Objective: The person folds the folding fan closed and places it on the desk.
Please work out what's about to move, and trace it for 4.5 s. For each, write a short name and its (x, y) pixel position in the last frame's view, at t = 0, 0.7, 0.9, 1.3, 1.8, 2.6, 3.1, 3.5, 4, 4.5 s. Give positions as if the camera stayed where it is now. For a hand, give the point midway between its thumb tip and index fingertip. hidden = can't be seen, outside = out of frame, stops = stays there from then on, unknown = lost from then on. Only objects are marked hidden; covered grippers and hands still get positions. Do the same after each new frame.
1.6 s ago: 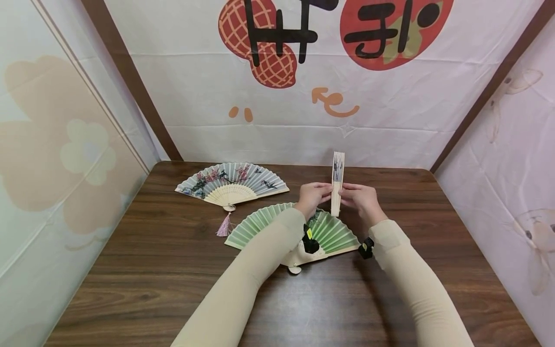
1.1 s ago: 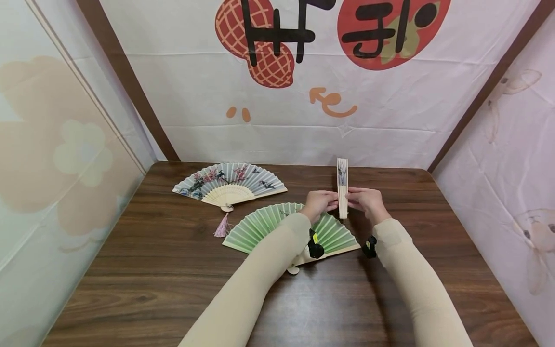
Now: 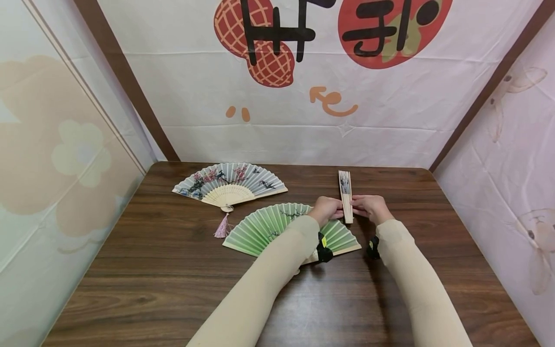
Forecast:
left hand: (332, 204) (331, 203) (330, 203) (325, 200) (281, 194) (245, 200) (222, 213) (216, 223) (209, 231) (207, 234)
right hand: (337, 200) (340, 199) (340, 199) (343, 203) (349, 211) (352, 224) (354, 231) (354, 236) (353, 239) (353, 241)

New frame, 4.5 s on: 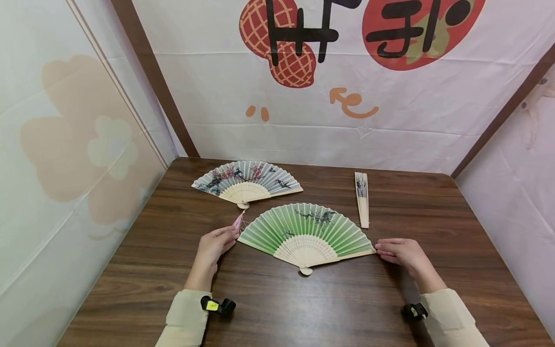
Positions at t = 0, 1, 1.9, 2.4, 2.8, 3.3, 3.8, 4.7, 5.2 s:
green folding fan: (306, 235) (306, 235) (306, 235) (304, 234) (305, 235) (306, 231) (307, 222) (305, 201) (302, 192)
left hand: (223, 229) (223, 232) (223, 231) (223, 232) (222, 232) (223, 231) (228, 225) (231, 205) (240, 203)
right hand: (368, 244) (327, 266) (313, 262) (311, 260) (313, 260) (315, 259) (318, 252) (314, 231) (312, 222)

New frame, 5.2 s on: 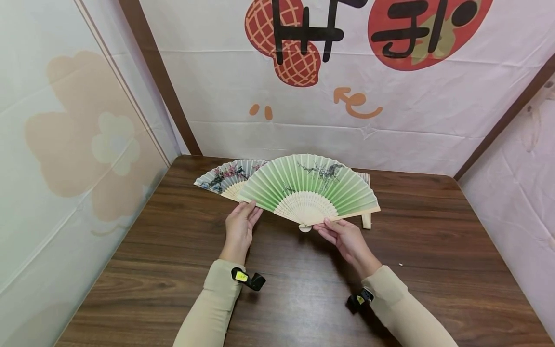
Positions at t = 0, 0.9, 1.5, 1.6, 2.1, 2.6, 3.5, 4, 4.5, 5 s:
left hand: (242, 201) (258, 199) (260, 198) (260, 198) (260, 197) (261, 196) (264, 196) (264, 197) (265, 196) (269, 196)
right hand: (314, 222) (310, 214) (312, 210) (313, 210) (312, 210) (311, 209) (309, 210) stops

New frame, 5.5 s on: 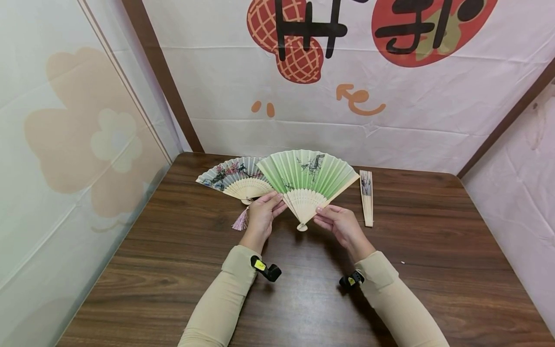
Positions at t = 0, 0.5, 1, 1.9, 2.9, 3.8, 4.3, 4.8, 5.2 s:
green folding fan: (305, 187) (306, 188) (306, 190) (306, 191) (305, 193) (304, 197) stops
right hand: (308, 210) (308, 211) (306, 212) (304, 212) (302, 214) (301, 216) stops

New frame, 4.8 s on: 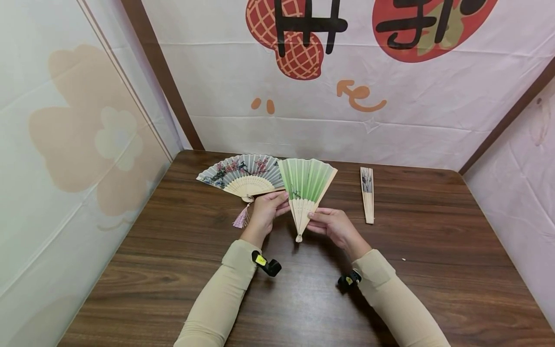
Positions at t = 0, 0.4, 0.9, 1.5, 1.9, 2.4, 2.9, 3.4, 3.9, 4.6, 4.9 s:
right hand: (299, 214) (297, 215) (296, 216) (295, 217) (294, 218) (293, 219) stops

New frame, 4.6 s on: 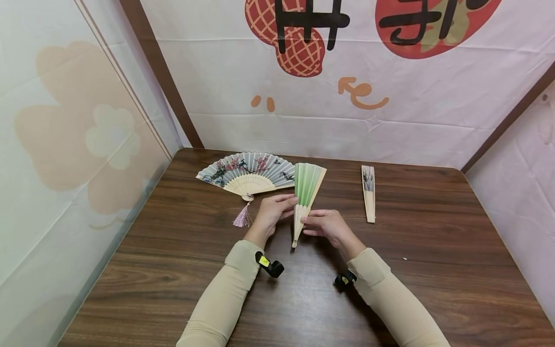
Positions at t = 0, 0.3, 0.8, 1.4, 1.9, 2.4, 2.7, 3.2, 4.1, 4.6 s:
green folding fan: (304, 202) (303, 204) (303, 204) (302, 205) (302, 206) (302, 207) (303, 206) (305, 201) (320, 184) (323, 182)
left hand: (286, 197) (287, 197) (287, 198) (289, 200) (289, 200) (290, 200) (290, 200) (292, 197) (303, 191) (308, 188)
right hand: (291, 219) (290, 219) (289, 219) (290, 219) (290, 220) (290, 219) (290, 218) (295, 212) (311, 192) (314, 188)

